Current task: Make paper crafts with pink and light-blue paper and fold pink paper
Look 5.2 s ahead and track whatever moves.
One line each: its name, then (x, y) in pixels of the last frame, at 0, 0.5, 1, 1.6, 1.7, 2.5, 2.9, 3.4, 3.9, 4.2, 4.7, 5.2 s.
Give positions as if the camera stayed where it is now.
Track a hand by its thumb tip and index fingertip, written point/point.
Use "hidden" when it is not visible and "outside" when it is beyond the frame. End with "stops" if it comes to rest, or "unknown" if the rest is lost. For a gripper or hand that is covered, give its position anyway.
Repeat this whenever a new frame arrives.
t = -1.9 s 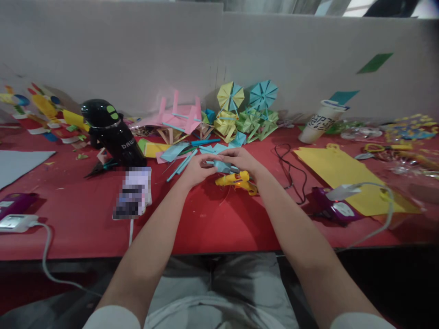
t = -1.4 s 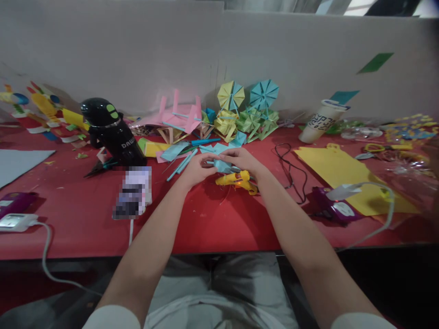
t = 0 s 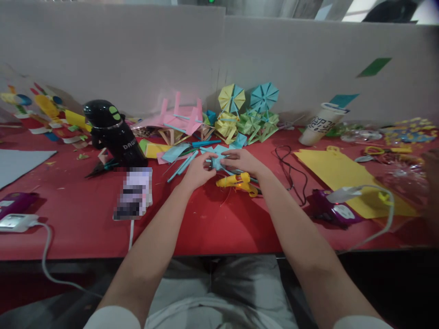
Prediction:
light-blue pleated origami assembly: (217, 164) (218, 163) (217, 160) (212, 158) (212, 158) (216, 163) (217, 163) (215, 161) (211, 157) (208, 155) (210, 156) (214, 159)
yellow hot glue gun: (238, 181) (238, 181) (238, 181) (238, 182) (238, 181) (242, 154) (240, 155) (240, 157) (238, 168) (238, 175) (239, 179) (239, 179)
left hand: (215, 171)/(219, 159) (216, 172)/(221, 159) (213, 167)/(214, 155) (210, 164)/(208, 152) (210, 164)/(208, 152) (213, 168)/(213, 155) (214, 168)/(213, 155) (213, 166)/(211, 154) (209, 163)/(206, 151) (208, 160)/(203, 149) (209, 162)/(206, 151) (211, 166)/(210, 153)
right hand: (219, 162)/(219, 156) (218, 168)/(217, 158) (236, 163)/(230, 157) (247, 199)/(246, 192) (244, 199)/(247, 192) (239, 167)/(238, 164) (236, 168)/(234, 166) (236, 169)/(235, 167) unknown

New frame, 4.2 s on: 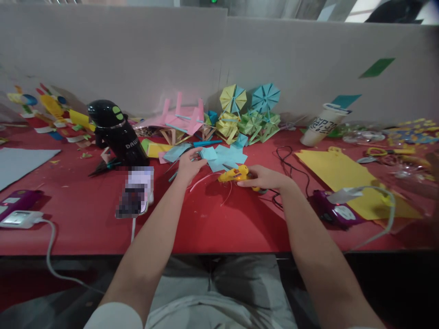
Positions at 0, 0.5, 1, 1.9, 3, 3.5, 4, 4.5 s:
light-blue pleated origami assembly: (209, 154) (211, 155) (215, 158) (216, 160) (220, 159) (221, 158) stops
small folded light-blue paper piece: (241, 141) (241, 141) (238, 145) (240, 151) (236, 151) (228, 152) stops
left hand: (208, 160)/(204, 149) (210, 162)/(207, 151) (211, 165)/(211, 153) (213, 166)/(212, 153) (217, 166)/(217, 153) (218, 167)/(220, 153) (219, 167)/(219, 150) (221, 164)/(220, 151)
right hand: (237, 185)/(234, 181) (248, 157)/(246, 155) (238, 141)/(241, 141) (240, 147)/(245, 144) (229, 157)/(231, 151) (222, 159)/(228, 152) (221, 159)/(228, 154) (219, 158)/(233, 160)

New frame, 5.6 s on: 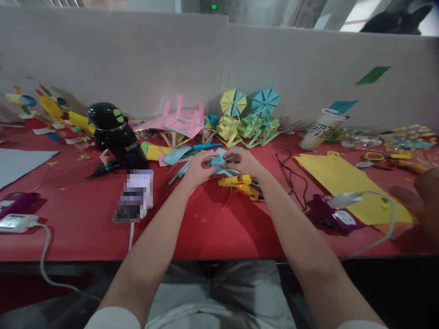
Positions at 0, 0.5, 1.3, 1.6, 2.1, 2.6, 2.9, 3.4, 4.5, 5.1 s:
light-blue pleated origami assembly: (218, 162) (215, 161) (210, 163) stops
left hand: (214, 167)/(219, 156) (207, 166)/(211, 158) (206, 166)/(208, 160) (205, 167)/(208, 161) (205, 169)/(207, 163) (205, 170)/(206, 163) (205, 171)/(207, 163) (206, 164)/(208, 162) (205, 167)/(206, 159) (208, 164)/(210, 159)
right hand: (222, 168)/(223, 161) (223, 168)/(220, 159) (214, 167)/(214, 162) (213, 168)/(213, 163) (211, 164)/(214, 165) (210, 163)/(214, 164) (210, 163)/(214, 163) (213, 167)/(213, 164) (213, 170)/(213, 164) (214, 164)/(214, 162)

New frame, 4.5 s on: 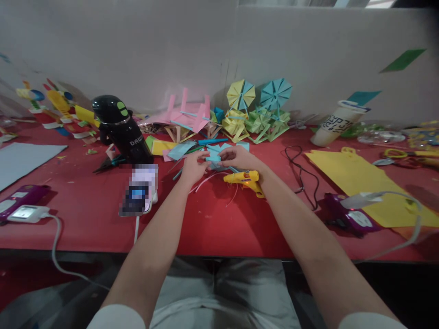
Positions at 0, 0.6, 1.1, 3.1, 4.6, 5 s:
light-blue pleated origami assembly: (214, 158) (216, 157) (214, 156) (214, 156) (221, 165) (222, 165)
yellow hot glue gun: (246, 178) (246, 178) (246, 178) hidden (267, 148) (267, 148)
left hand: (210, 163)/(211, 154) (213, 160)/(215, 154) (211, 157)/(212, 153) (215, 156)/(211, 154) (220, 166)/(220, 164) (221, 167)/(220, 165)
right hand: (218, 165)/(219, 159) (220, 160)/(220, 157) (230, 149)/(227, 145) unknown

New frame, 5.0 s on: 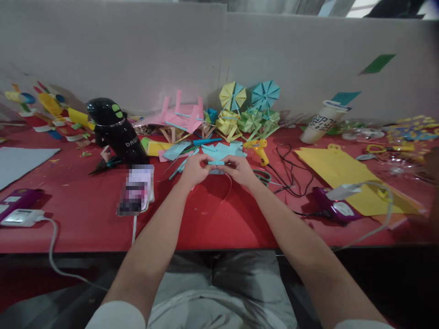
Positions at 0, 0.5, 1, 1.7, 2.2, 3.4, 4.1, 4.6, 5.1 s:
light-blue pleated origami assembly: (216, 164) (217, 163) (218, 160) (218, 159) (219, 156) (220, 152) (219, 152) (218, 153) (219, 156)
left hand: (215, 165)/(214, 164) (216, 164)/(215, 164) (222, 164)/(219, 155) (215, 162)/(210, 151) (209, 152)/(205, 149) (205, 159)/(202, 149) (204, 158)/(203, 150) (204, 155)/(206, 152) (206, 159)/(207, 153)
right hand: (216, 167)/(219, 168) (217, 166)/(220, 167) (222, 156)/(225, 154) (226, 155)/(220, 156) (233, 149)/(235, 152) (238, 152)/(240, 148) (231, 157)/(233, 151) (230, 157)/(233, 152) (230, 160)/(232, 154)

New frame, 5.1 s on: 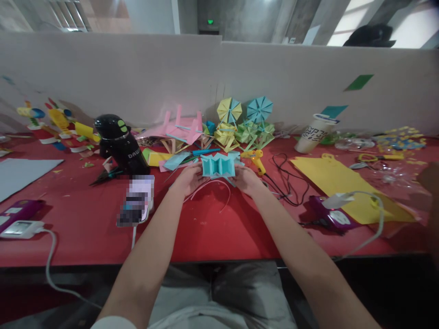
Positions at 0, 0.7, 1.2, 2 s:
light-blue pleated origami assembly: (218, 166) (213, 165) (205, 166) (206, 166)
right hand: (229, 170)/(230, 165) (233, 159)/(235, 159) (213, 164)/(209, 162) (213, 163)/(212, 166)

